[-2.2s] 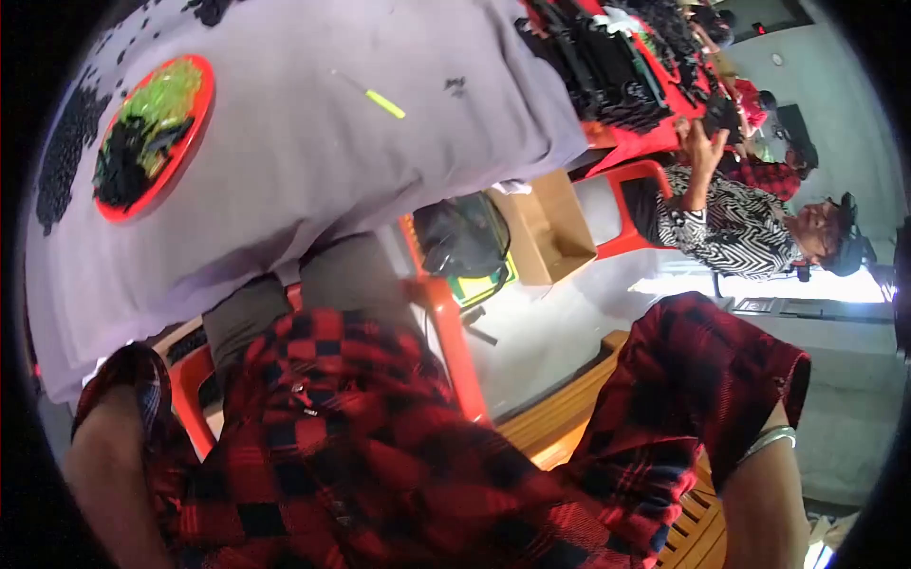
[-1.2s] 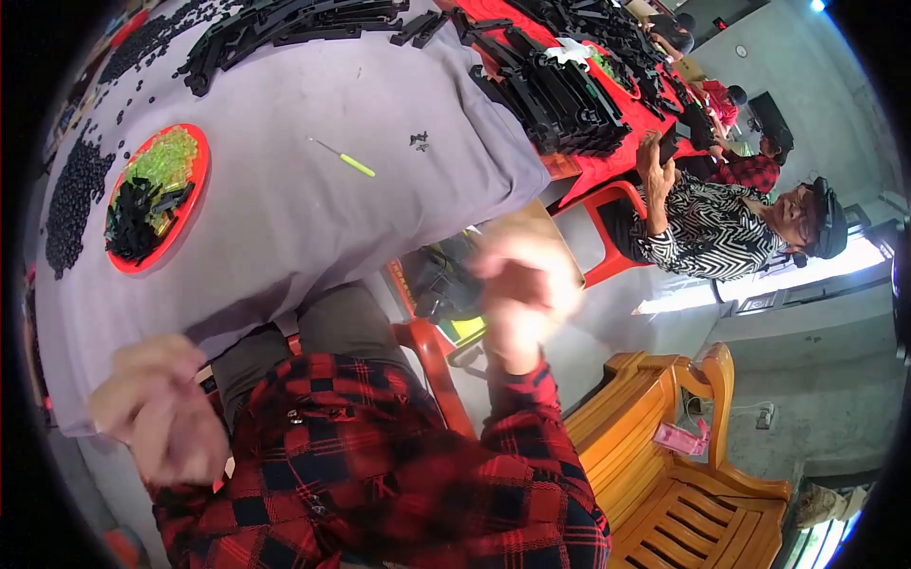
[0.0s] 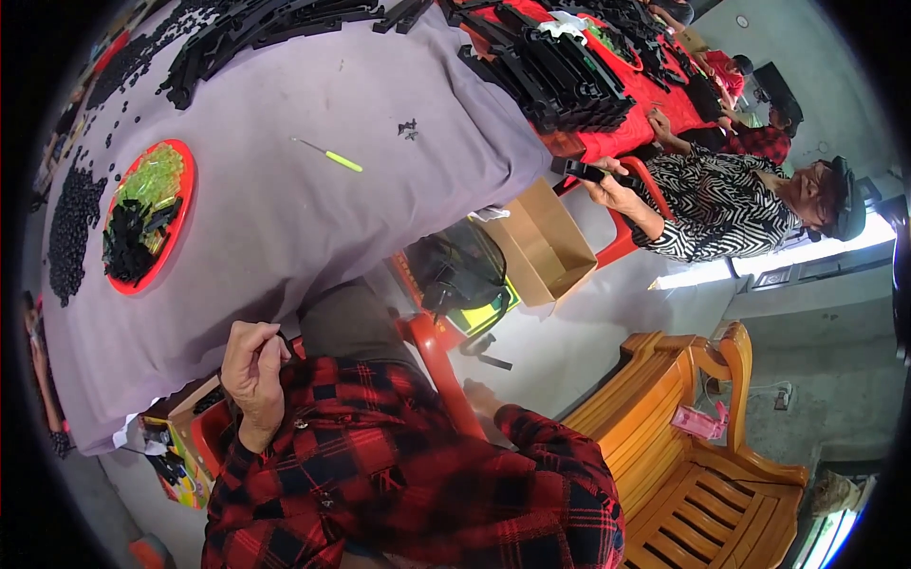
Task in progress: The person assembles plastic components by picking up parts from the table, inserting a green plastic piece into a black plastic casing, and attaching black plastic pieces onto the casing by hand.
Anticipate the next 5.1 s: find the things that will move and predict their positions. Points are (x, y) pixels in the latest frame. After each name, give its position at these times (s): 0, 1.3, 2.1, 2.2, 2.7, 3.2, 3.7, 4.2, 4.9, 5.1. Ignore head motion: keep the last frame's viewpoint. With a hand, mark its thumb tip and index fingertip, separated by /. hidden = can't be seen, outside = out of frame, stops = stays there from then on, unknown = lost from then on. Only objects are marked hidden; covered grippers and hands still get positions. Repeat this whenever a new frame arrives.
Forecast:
left hand: (270, 339)/(275, 327) (273, 338)/(279, 327) (275, 335)/(282, 327) (275, 335)/(282, 327) (274, 335)/(281, 325) (279, 346)/(281, 340) (284, 352)/(286, 346) stops
right hand: (445, 393)/(465, 386) (442, 387)/(442, 383) (411, 343)/(412, 342) (412, 343)/(412, 342) (414, 336)/(414, 336) (426, 336)/(429, 340) (429, 305)/(467, 300) (420, 295)/(457, 285) (456, 302)/(484, 276) (476, 288)/(496, 256)

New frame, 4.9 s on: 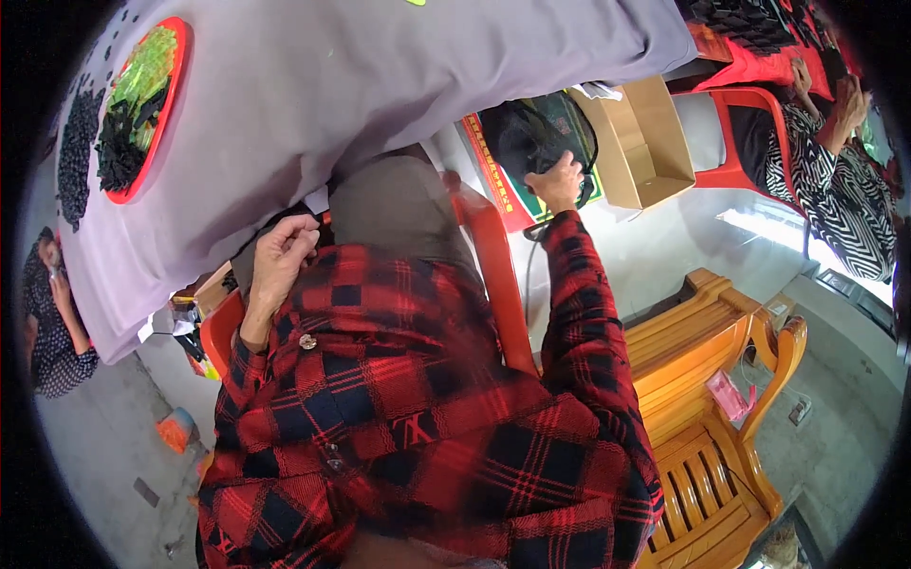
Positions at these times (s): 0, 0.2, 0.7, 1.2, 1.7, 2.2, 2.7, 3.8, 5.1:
right hand: (529, 177)/(567, 156) (556, 167)/(585, 136) (560, 153)/(577, 118) (555, 157)/(570, 122) (557, 156)/(573, 124) (557, 173)/(570, 153) (529, 181)/(553, 157) (518, 174)/(542, 163) (529, 130)/(534, 143)

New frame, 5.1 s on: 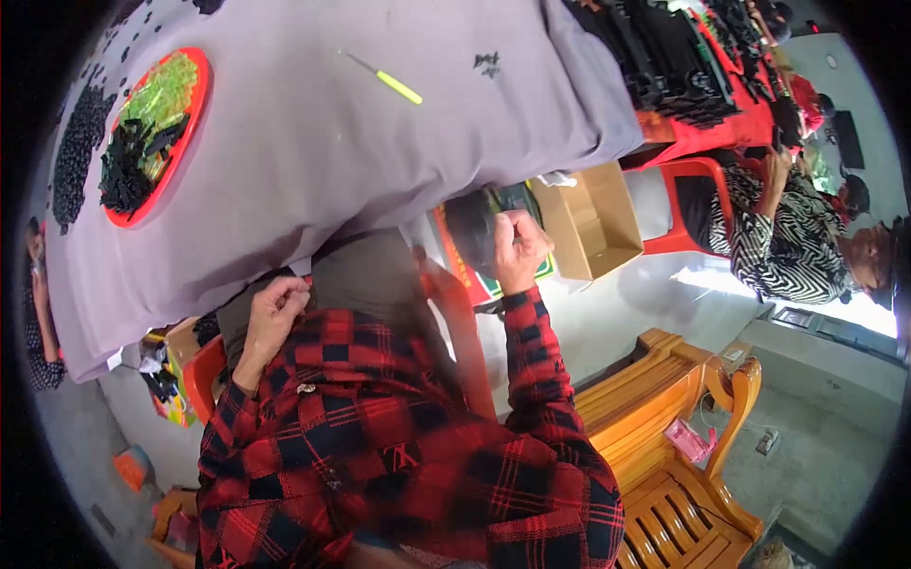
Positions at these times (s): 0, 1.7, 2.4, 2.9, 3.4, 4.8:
left hand: (302, 295)/(305, 291) (295, 284)/(286, 261) unknown
right hand: (497, 215)/(500, 227) (244, 306)/(248, 294) (245, 305)/(252, 292) (246, 304)/(252, 291) (246, 307)/(248, 294) (409, 81)/(420, 69)

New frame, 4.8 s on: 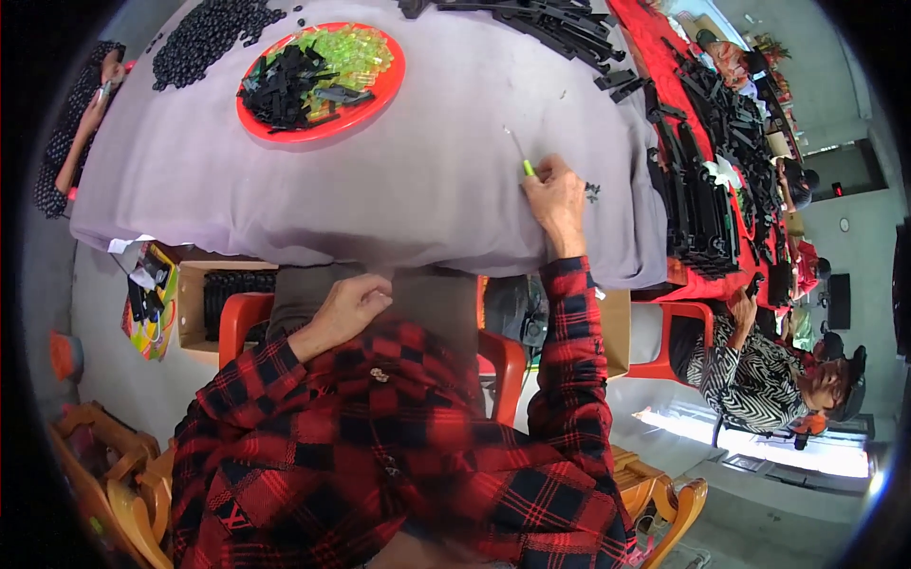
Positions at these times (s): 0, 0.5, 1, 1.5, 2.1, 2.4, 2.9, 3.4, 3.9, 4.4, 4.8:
long black plastic casing: hidden hidden hidden hidden (501, 5) (498, 8) (534, 66) (503, 123) (497, 97) (395, 205) (373, 212)
long black plastic casing: hidden hidden hidden hidden (468, 3) (467, 5) (477, 55) (452, 119) (442, 127) stops
left hand: (386, 301)/(385, 293) (386, 295)/(385, 290) (349, 183)/(347, 172) (344, 175)/(341, 168) (342, 186)/(343, 175) (339, 184)/(341, 174) (348, 171)/(344, 165) (356, 156)/(354, 154) (350, 146)/(352, 141) (399, 178)/(420, 152) (362, 181)/(390, 165)
right hand: (532, 177)/(541, 171) (531, 168)/(541, 162) (511, 121)/(520, 117) (504, 40)/(535, 24) (497, 8)/outside (493, 11)/(484, 1) (502, 70)/(498, 56) (477, 135)/(482, 118) (494, 27)/(524, 52) (412, 62)/(402, 95) (495, 114)/(490, 121)

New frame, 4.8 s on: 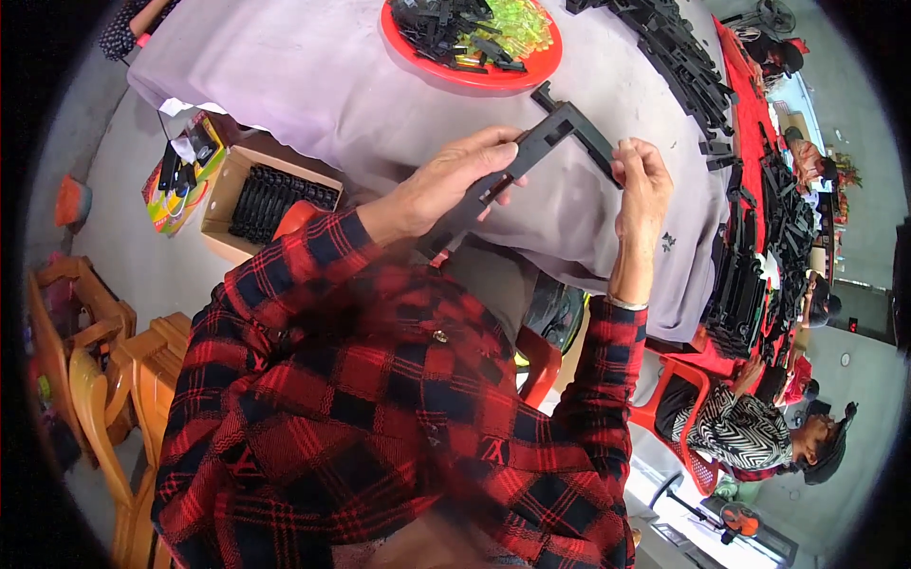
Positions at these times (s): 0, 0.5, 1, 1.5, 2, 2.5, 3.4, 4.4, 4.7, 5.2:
long black plastic casing: (500, 179) (479, 171) (469, 156) (486, 148) (507, 154) (521, 175) (512, 162) (506, 160) (518, 157) (505, 166)
small translucent green plastic piece: hidden hidden hidden hidden hidden hidden (557, 55) (570, 107) (604, 181) (555, 170)
left hand: (509, 148)/(529, 143) (477, 133)/(501, 132) (460, 125)/(484, 118) (480, 137)/(505, 131) (449, 115)/(481, 110) (498, 198)/(507, 166) (471, 181)/(478, 147) (464, 180)/(466, 144) (501, 172)/(507, 140) (488, 180)/(502, 150)
right hand: (628, 141)/(618, 144) (562, 172)/(561, 180) (443, 225)/(468, 214) (438, 229)/(456, 207) (550, 204)/(563, 168) (576, 184)/(588, 159) (555, 57)/(557, 51) (568, 113)/(569, 108) (603, 190)/(600, 181) (567, 179)/(568, 173)

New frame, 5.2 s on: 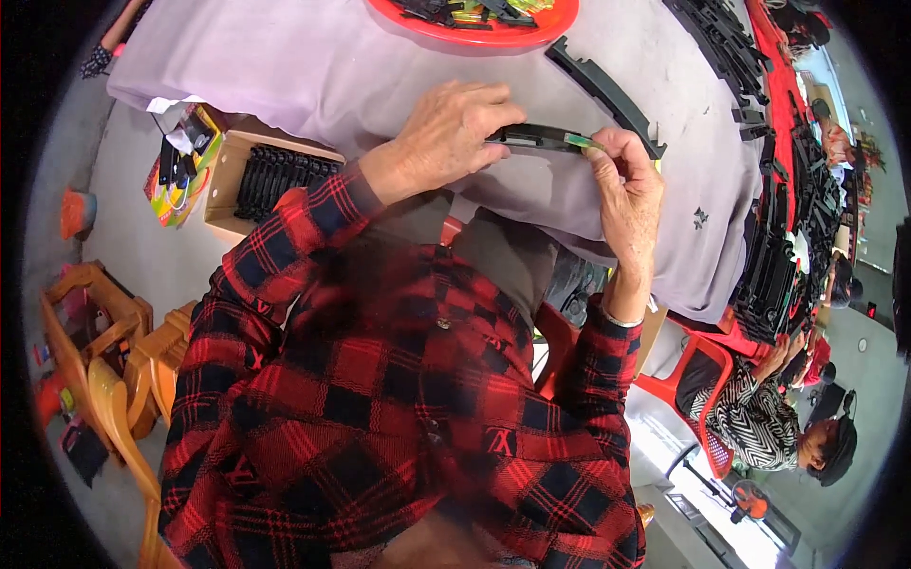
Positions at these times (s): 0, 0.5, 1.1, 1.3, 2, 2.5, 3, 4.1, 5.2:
long black plastic casing: (520, 137) (513, 142) (518, 147) (522, 155) (559, 159) (534, 156) (548, 148) (534, 147) (509, 141)
small translucent green plastic piece: (578, 141) (547, 151) (626, 162) (634, 173) (655, 200) (646, 204) (643, 205) (553, 154) (533, 147)
left hand: (501, 152)/(515, 118) (500, 160)/(525, 120) (487, 156)/(504, 123) (488, 165)/(510, 125) (509, 139)/(543, 120) (520, 113)/(565, 116) (561, 170)/(556, 84) (512, 154)/(570, 106) (497, 153)/(551, 103)
right hand: (593, 151)/(593, 144) (564, 159)/(566, 147) (633, 175)/(638, 164) (642, 188)/(647, 176) (660, 216)/(663, 201) (651, 218)/(656, 204) (645, 218)/(650, 206) (566, 167)/(572, 154) (542, 164)/(559, 144)

